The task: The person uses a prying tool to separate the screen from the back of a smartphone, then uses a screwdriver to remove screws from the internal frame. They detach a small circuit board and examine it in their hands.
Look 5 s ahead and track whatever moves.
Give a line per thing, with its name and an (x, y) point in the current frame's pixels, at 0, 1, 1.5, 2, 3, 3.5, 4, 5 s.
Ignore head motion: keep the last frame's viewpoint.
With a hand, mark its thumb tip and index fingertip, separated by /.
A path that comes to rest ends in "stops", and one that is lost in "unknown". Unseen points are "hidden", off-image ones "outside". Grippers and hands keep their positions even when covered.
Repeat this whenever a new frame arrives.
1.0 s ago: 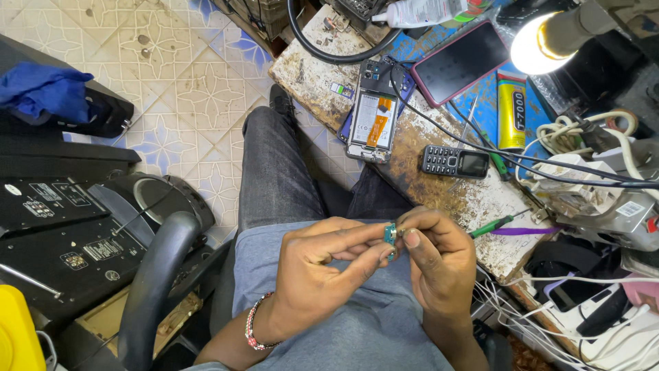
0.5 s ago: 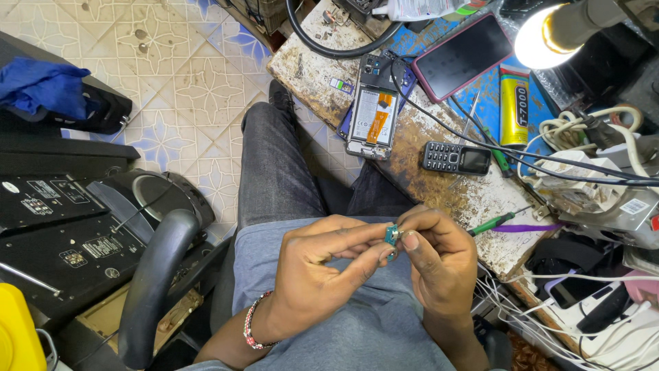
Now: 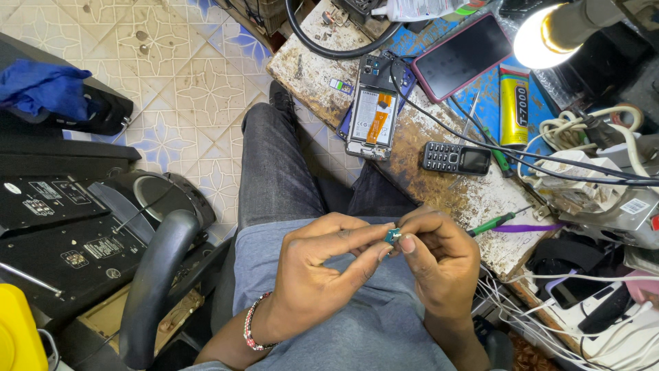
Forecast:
small teal circuit board: (392, 237) (395, 250) (392, 248) (390, 245) (335, 271) (89, 332) (43, 323) (31, 316)
left hand: (384, 249)/(388, 226) (389, 266)/(393, 238) (379, 257)/(390, 234) (375, 254)/(388, 229) (314, 273)/(348, 240) (90, 352)/(59, 327) (59, 348)/(27, 365) (80, 322)/(2, 370)
right hand: (404, 238)/(400, 236) (407, 250)/(399, 249) (405, 252)/(397, 249) (401, 251)/(392, 247) (395, 279)/(371, 259) outside outside outside

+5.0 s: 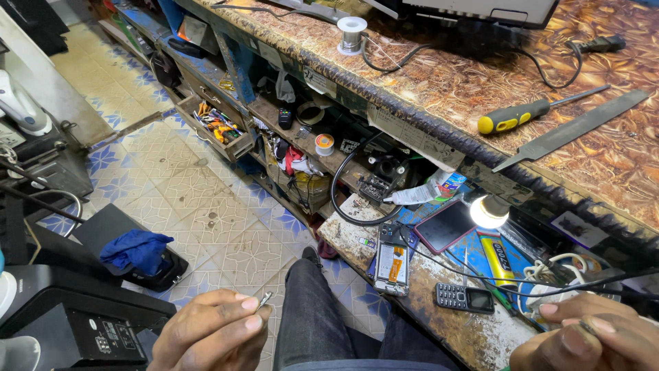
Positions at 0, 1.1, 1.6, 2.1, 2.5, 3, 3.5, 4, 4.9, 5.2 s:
small teal circuit board: (264, 301) (390, 335) (395, 339) (395, 341) (399, 347) (400, 347) (409, 355) (400, 370) outside outside
left hand: (272, 313)/(255, 318) (383, 340)/(387, 318) (389, 343)/(392, 324) (388, 345)/(390, 325) (390, 347)/(393, 328) (400, 353)/(399, 324) (397, 358)/(404, 334) outside/(402, 351) outside/(404, 355) outside/(404, 354)
right hand: (570, 312)/(601, 316) (408, 339)/(403, 334) (407, 340)/(404, 339) (408, 342)/(401, 341) (412, 346)/(402, 344) (413, 349)/(404, 343) (416, 355)/(407, 359) (419, 367)/outside outside outside

